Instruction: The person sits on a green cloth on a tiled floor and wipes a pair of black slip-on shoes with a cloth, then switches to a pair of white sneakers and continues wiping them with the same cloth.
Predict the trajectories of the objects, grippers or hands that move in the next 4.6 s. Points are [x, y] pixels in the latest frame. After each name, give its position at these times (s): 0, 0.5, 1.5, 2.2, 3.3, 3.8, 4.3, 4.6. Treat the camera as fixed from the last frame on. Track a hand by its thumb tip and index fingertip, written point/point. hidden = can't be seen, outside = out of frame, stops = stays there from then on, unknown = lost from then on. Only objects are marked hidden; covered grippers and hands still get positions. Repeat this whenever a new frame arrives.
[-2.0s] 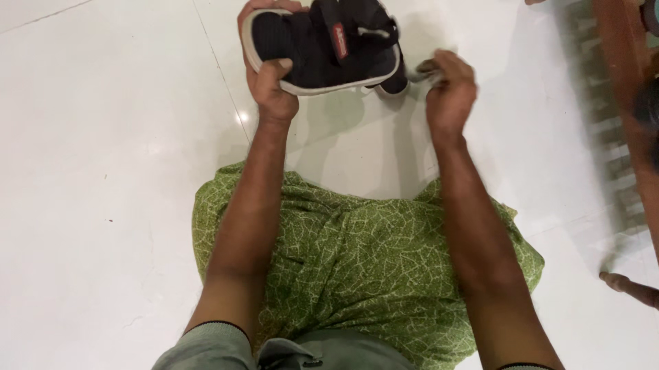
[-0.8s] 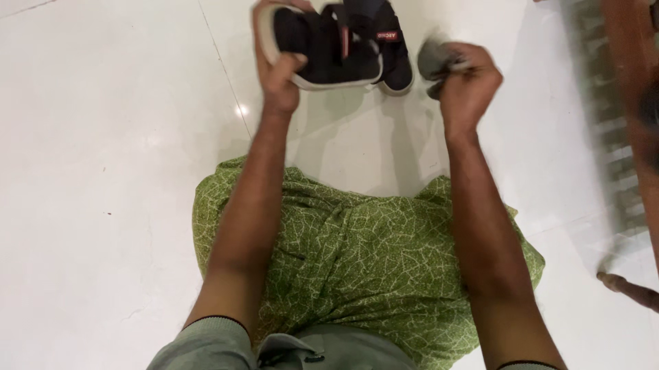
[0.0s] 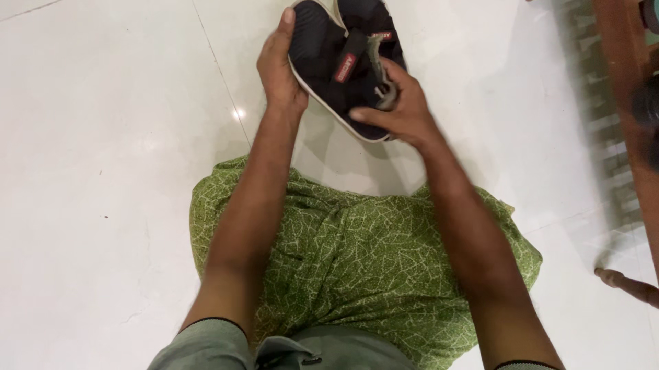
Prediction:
black sandal with white sole and red label: [335, 72] [386, 89] [348, 60] [351, 74] [357, 79] [331, 59] [366, 88] [375, 93]
olive-brown wiping cloth: [381, 74] [450, 46] [431, 66] [368, 74] [408, 56] [357, 148] [384, 41] [401, 55]
left hand: [286, 19]/[309, 17] [376, 73]/[383, 70] [343, 66]/[345, 54] [314, 38]/[368, 37] [321, 45]/[373, 39] [277, 29]/[339, 21] [340, 58]/[379, 57] [350, 70]/[382, 62]
right hand: [364, 108]/[366, 65] [482, 47]/[469, 20] [469, 50]/[474, 10] [377, 81]/[374, 80] [425, 47]/[426, 22] [357, 136]/[345, 137] [378, 57]/[384, 41] [404, 57]/[409, 33]

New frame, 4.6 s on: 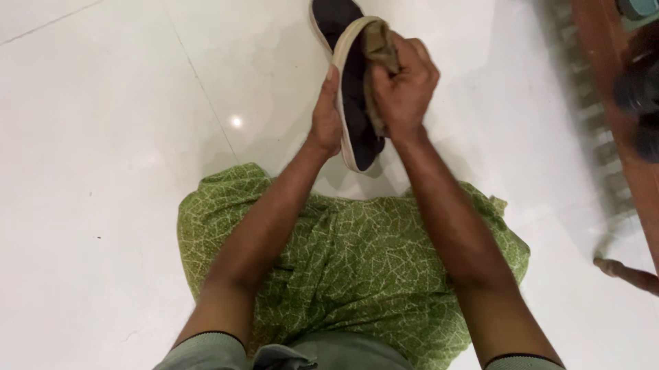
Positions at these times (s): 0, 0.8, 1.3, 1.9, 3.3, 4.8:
black sandal with white sole and red label: [357, 95] [315, 67] [343, 97] [382, 74] [357, 88] [353, 98]
olive-brown wiping cloth: [379, 57] [356, 102] [364, 91] [423, 43] [365, 47] [374, 15]
left hand: [331, 74]/[363, 64] [262, 42]/[318, 24] [310, 59]/[351, 52] [412, 152]/[398, 74] [336, 80]/[363, 67] [331, 62]/[359, 69]
right hand: [382, 57]/[385, 34] [365, 92]/[350, 84] [388, 78]/[364, 47] [398, 44]/[401, 57] [364, 59]/[382, 12] [382, 42]/[388, 10]

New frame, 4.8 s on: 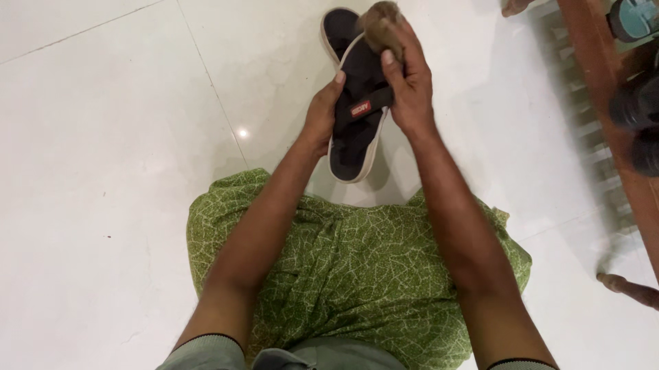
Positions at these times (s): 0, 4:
left hand: [339, 71]/[367, 79] outside
right hand: [389, 53]/[395, 23] outside

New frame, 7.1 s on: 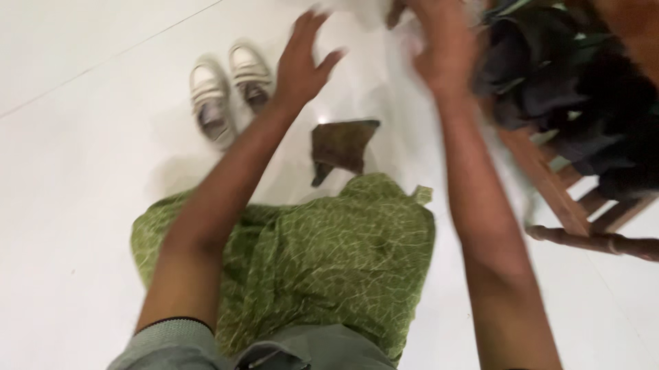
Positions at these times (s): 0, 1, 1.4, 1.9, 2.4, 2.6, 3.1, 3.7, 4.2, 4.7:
olive-brown wiping cloth: [342, 147] [306, 82] [319, 70] [316, 56] [293, 68] [291, 62] [268, 244] [286, 62] [249, 82] [264, 120]
white sneaker with velcro straps: [251, 76] [286, 88] [295, 88] [296, 83] [269, 99] [259, 96] [271, 103] [264, 100] [279, 110] [240, 89]
left hand: [344, 51]/[324, 15] [283, 128]/[280, 101] [319, 246]/[330, 206] [320, 237]/[333, 194] [285, 124]/[288, 105] [289, 126]/[282, 100] [299, 133]/[276, 101] [269, 115]/[262, 90] [273, 108]/[281, 97] [238, 106]/[265, 98]

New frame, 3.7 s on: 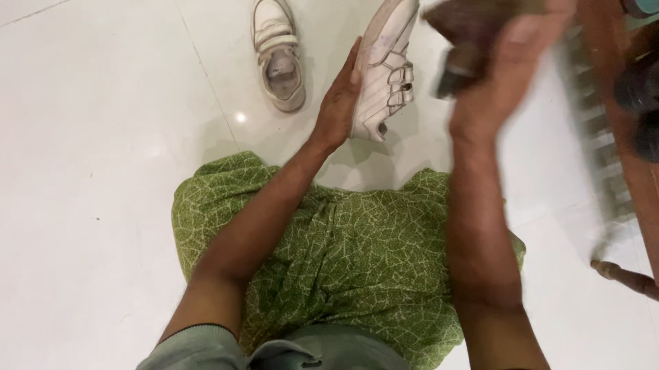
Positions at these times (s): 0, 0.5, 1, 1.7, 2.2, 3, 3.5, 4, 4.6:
olive-brown wiping cloth: [468, 36] [385, 44] [370, 90] [385, 91] [404, 14] [428, 22] [392, 59] [414, 69] [389, 28]
white sneaker with velcro straps: [384, 68] [385, 79] [335, 36] [347, 42] [383, 63] [388, 65] [346, 35] [360, 35] [369, 47]
left hand: [364, 78]/[357, 41] [363, 68]/[369, 52] [314, 51]/[348, 47] [324, 51]/[354, 44] [378, 74]/[365, 49] [355, 56]/[389, 67] [318, 34]/[349, 24] [360, 56]/[350, 28] [379, 78]/[355, 28]
right hand: [463, 42]/[497, 7] [382, 52]/[366, 45] [384, 83]/[379, 52] [391, 86]/[379, 66] [402, 29]/outside [440, 20]/outside [386, 84]/[388, 45] [393, 85]/[401, 56] [381, 57]/[371, 29]

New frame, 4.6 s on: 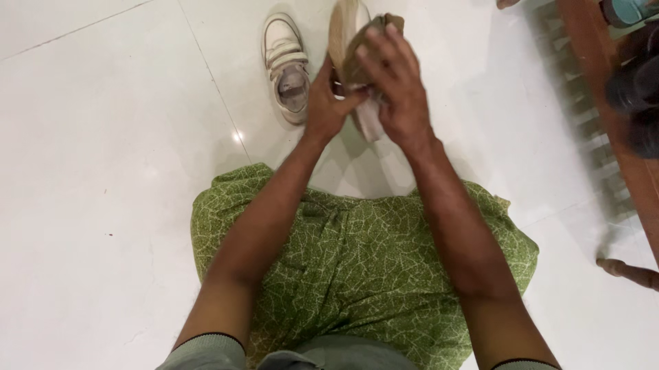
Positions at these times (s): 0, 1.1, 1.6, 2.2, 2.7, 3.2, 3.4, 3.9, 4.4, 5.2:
olive-brown wiping cloth: [371, 46] [387, 77] [389, 39] [388, 91] [366, 67] [422, 60] [388, 70] [378, 45] [403, 56] [383, 48]
white sneaker with velcro straps: [355, 64] [350, 75] [360, 97] [343, 66] [344, 66] [344, 63] [357, 92] [365, 108] [351, 76] [358, 92]
left hand: [369, 92]/[343, 46] [320, 71]/[358, 65] [327, 72]/[378, 85] [314, 62]/[328, 53] [355, 92]/[342, 67] [333, 82]/[342, 78] [328, 64]/[362, 65] [341, 76]/[376, 84] [331, 65]/[326, 49] [354, 85]/[350, 57]
right hand: [369, 72]/[357, 47] [383, 86]/[373, 71] [395, 58]/[401, 24] [371, 96]/[388, 57] [365, 97]/[369, 70] [425, 60]/[416, 45] [417, 65]/[382, 52] [393, 80]/[389, 31] [406, 73]/[406, 40] [353, 82]/[380, 52]

